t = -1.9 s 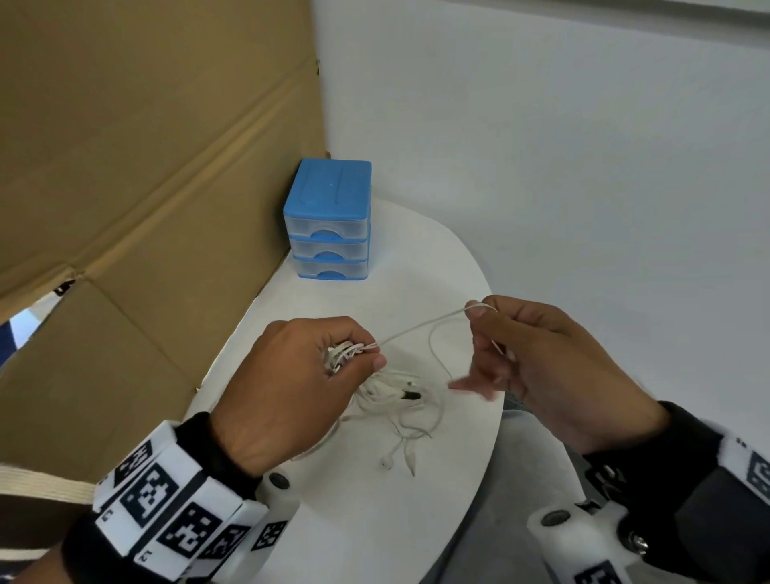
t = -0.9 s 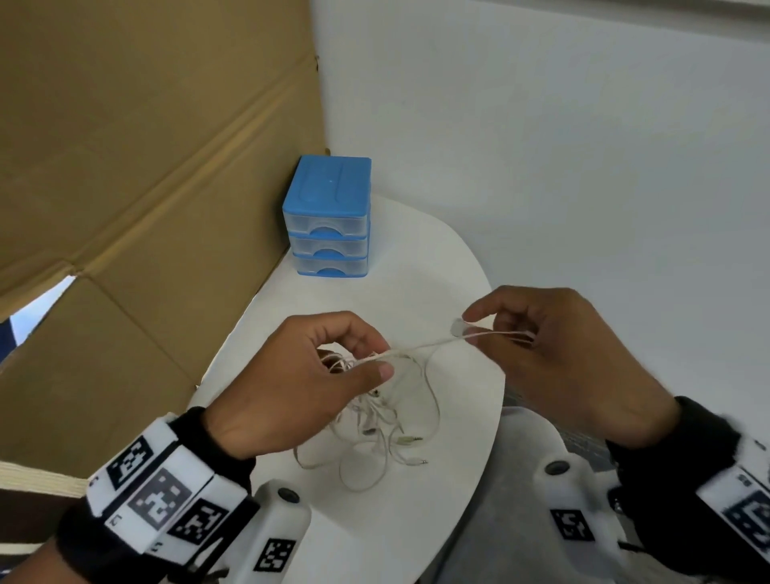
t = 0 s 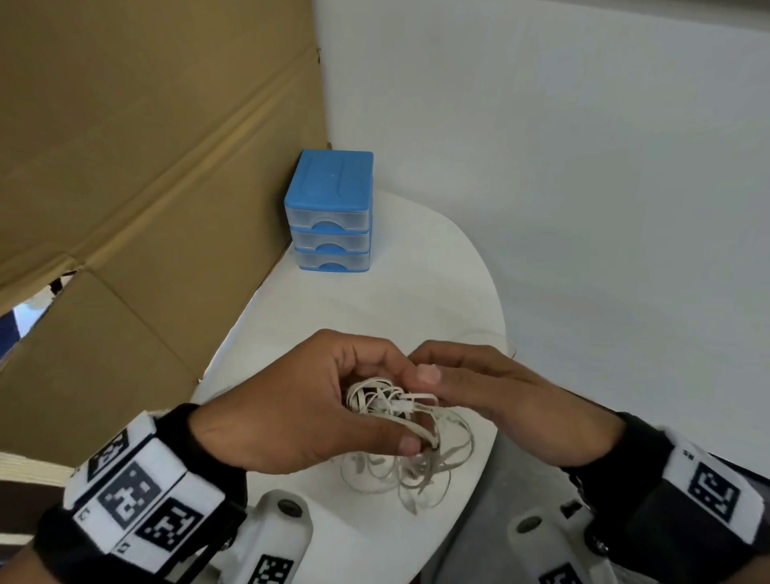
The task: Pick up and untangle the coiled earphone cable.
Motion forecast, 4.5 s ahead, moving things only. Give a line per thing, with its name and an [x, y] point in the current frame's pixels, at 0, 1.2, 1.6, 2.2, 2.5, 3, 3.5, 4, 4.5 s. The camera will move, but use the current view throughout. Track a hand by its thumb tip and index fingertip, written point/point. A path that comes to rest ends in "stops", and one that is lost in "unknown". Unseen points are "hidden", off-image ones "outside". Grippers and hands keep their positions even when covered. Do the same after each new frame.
tangled bunch of white earphones: [399, 427] [399, 368] [399, 379] [396, 385] [414, 349] [405, 356] [406, 350] [404, 363] [386, 379]
left hand: [418, 449]/[428, 403] [425, 385]/[414, 340] [400, 350]/[404, 358] [410, 352]/[405, 360] [424, 363]/[429, 354] [402, 349]/[419, 349] [408, 350]/[398, 336] [409, 349]/[413, 345] [383, 322]/[381, 322]
right hand: [413, 385]/[406, 402] [437, 345]/[435, 352] [425, 362]/[432, 371] [408, 359]/[418, 384] [422, 358]/[423, 371] [422, 357]/[403, 360] [421, 353]/[417, 356] [415, 365]/[422, 333] [423, 366]/[434, 373]

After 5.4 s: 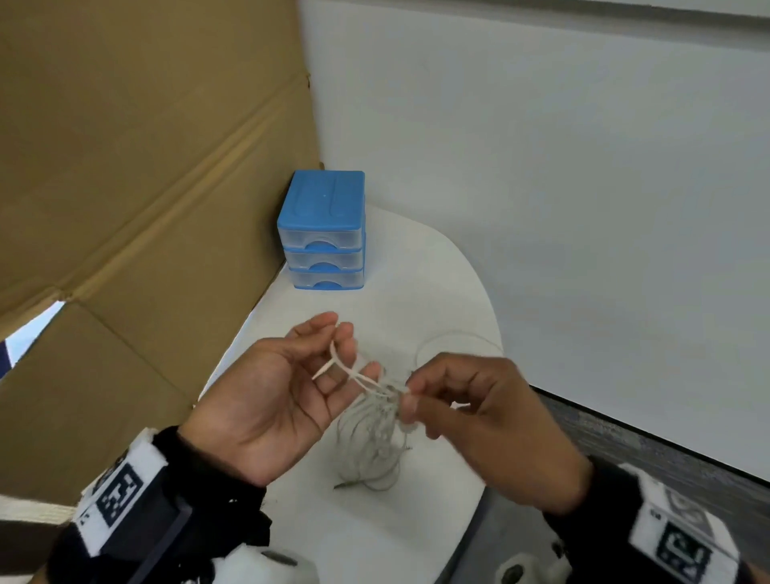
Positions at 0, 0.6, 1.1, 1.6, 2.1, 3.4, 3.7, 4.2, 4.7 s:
tangled bunch of white earphones: [371, 427] [386, 414] [401, 424] [412, 436] [387, 427] [425, 436] [413, 441] [440, 459] [430, 469]
left hand: [341, 326]/[341, 311] [331, 327]/[332, 309] [351, 346]/[350, 327] [391, 418]/[387, 414] [372, 349]/[344, 386] [338, 362]/[317, 372] [425, 455]/[424, 398] [396, 418]/[385, 421] [405, 427]/[405, 431]
right hand: [402, 403]/[411, 412] [427, 374]/[431, 385] [431, 393]/[432, 406] [445, 352]/[451, 356] [432, 385]/[435, 390] [417, 376]/[409, 375] [420, 383]/[402, 388] [437, 353]/[418, 367] [439, 348]/[416, 366]

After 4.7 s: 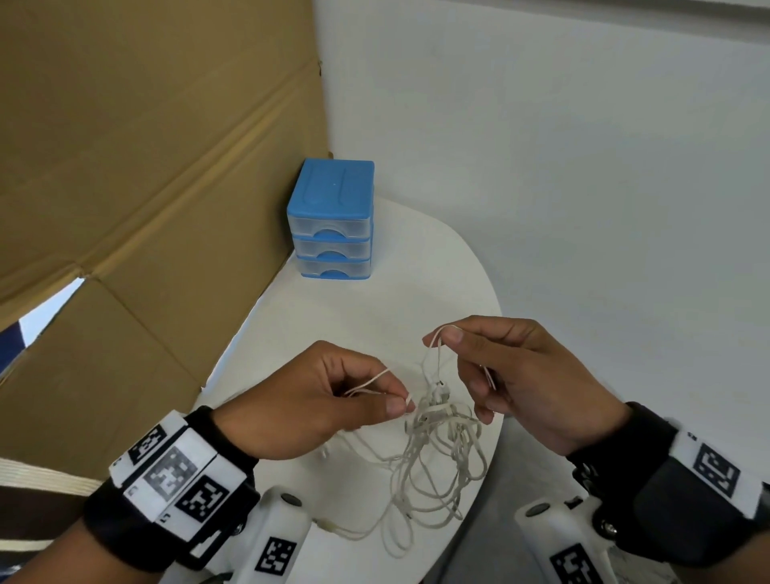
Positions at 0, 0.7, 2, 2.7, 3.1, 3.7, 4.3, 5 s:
tangled bunch of white earphones: [436, 448] [421, 435] [366, 420] [415, 425] [400, 413] [389, 427] [381, 435] [384, 386]
left hand: [412, 408]/[412, 412] [427, 386]/[435, 357] [358, 296]/[363, 320] [383, 316]/[402, 320] [403, 340]/[406, 340] [396, 382]/[388, 377] [384, 356]/[381, 344] [367, 322]/[389, 322]
right hand: [448, 332]/[424, 349] [421, 367]/[418, 367] [400, 374]/[389, 364] [449, 325]/[422, 350] [437, 345]/[429, 347] [471, 304]/[461, 360] [450, 342]/[490, 386] [337, 475]/[334, 457]

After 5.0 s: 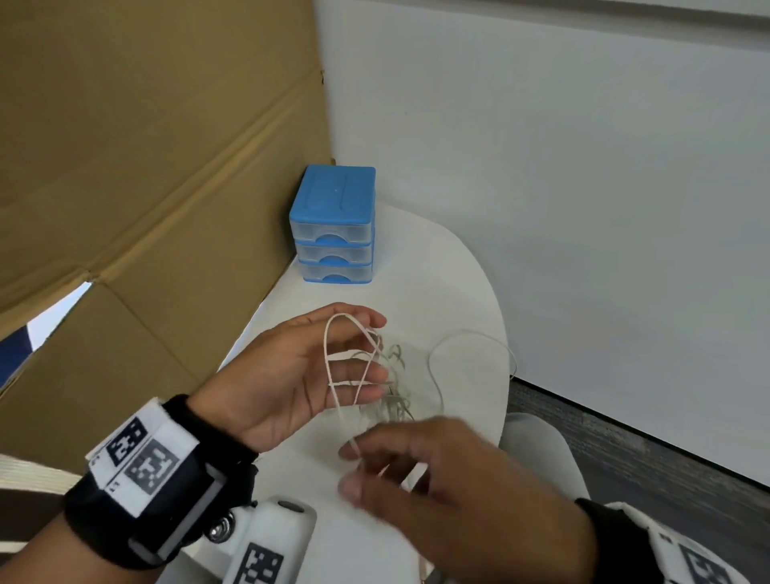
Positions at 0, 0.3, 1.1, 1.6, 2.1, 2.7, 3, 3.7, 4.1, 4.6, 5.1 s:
tangled bunch of white earphones: [383, 388] [404, 421] [437, 413] [422, 435] [396, 407] [416, 438] [414, 435] [463, 436] [442, 424] [429, 444] [461, 437]
left hand: [366, 325]/[387, 324] [387, 345]/[413, 339] [377, 333]/[390, 361] [374, 322]/[401, 339] [356, 336]/[386, 367] [389, 359]/[391, 366] [422, 375]/[412, 353] [417, 364]/[405, 378] [384, 338]/[379, 349] [318, 258]/[316, 270] [352, 308]/[345, 309]
right hand: [336, 474]/[333, 457] [397, 383]/[402, 363] [469, 319]/[452, 341] [425, 367]/[425, 382] [441, 336]/[422, 339] [414, 378]/[414, 389] [415, 381]/[426, 381] [435, 354]/[425, 369] [450, 328]/[466, 356] [413, 375]/[427, 348] [436, 344]/[445, 363]

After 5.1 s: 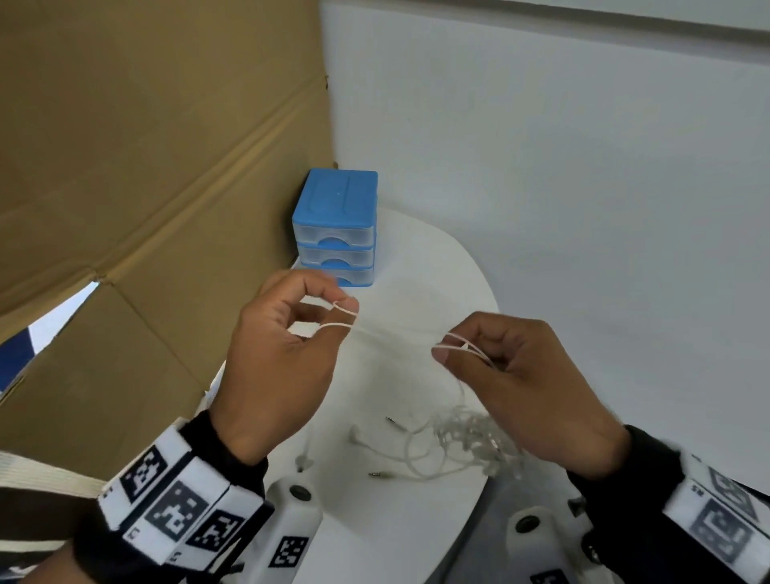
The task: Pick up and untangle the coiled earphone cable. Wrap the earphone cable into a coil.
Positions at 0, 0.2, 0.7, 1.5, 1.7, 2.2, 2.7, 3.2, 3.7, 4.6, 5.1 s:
tangled bunch of white earphones: [463, 440] [461, 401] [421, 350] [390, 400] [396, 415] [339, 384] [375, 385] [345, 388] [378, 389] [361, 431] [361, 431]
single white earphone cable: hidden hidden hidden hidden [492, 373] [681, 224] [477, 314] [659, 261] [461, 384] [465, 322] [444, 354]
left hand: [356, 311]/[350, 312] [341, 325]/[336, 339] [424, 371]/[395, 345] [434, 380]/[426, 340] [418, 372]/[421, 367] [351, 355]/[349, 359] [405, 354]/[402, 356] [367, 355]/[365, 360] [402, 360]/[407, 361] [391, 362]/[380, 302] [409, 357]/[412, 393]
right hand: [439, 347]/[448, 366] [463, 311]/[473, 352] [492, 296]/[470, 344] [430, 375]/[444, 383] [456, 344]/[461, 362] outside/[735, 131] [419, 355]/[409, 318] [710, 182]/[691, 179] [432, 336]/[426, 315] [470, 305]/[462, 321] [468, 310]/[466, 329]

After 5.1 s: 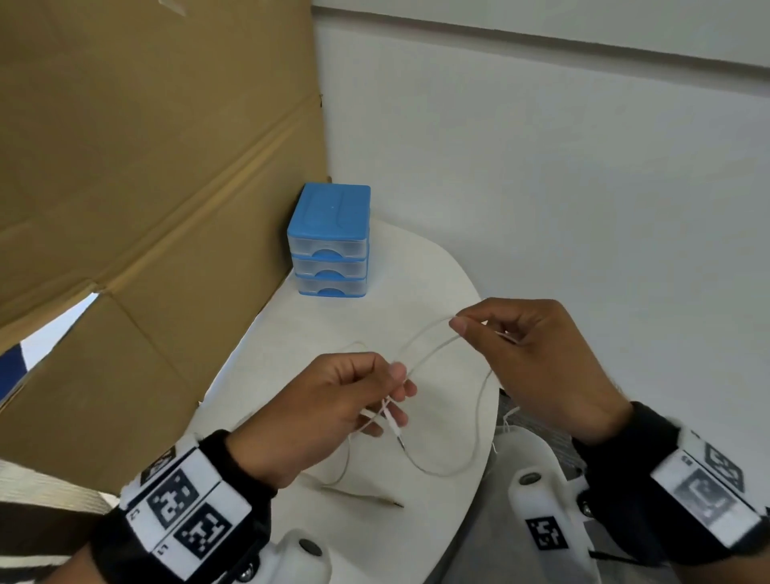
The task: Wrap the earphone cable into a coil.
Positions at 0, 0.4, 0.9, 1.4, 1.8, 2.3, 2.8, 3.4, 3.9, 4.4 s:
single white earphone cable: [433, 361] [449, 331] [425, 337] [383, 376] [387, 369] [414, 345] [338, 335] [348, 318] [391, 360] [395, 365]
left hand: [400, 365]/[404, 400] [394, 365]/[413, 399] [392, 346]/[420, 366] [384, 334]/[410, 338] [391, 361]/[407, 343] [394, 358]/[427, 356] [335, 297]/[355, 277] [338, 302]/[367, 283] [393, 328]/[427, 338] [392, 346]/[415, 382]
right hand: [456, 319]/[455, 338] [476, 331]/[474, 339] [439, 350]/[422, 354] [385, 400]/[397, 443] [391, 399]/[423, 441] [454, 316]/[432, 348] [371, 439]/[356, 464] [358, 456]/[351, 479] [417, 357]/[417, 386] [438, 332]/[428, 359]

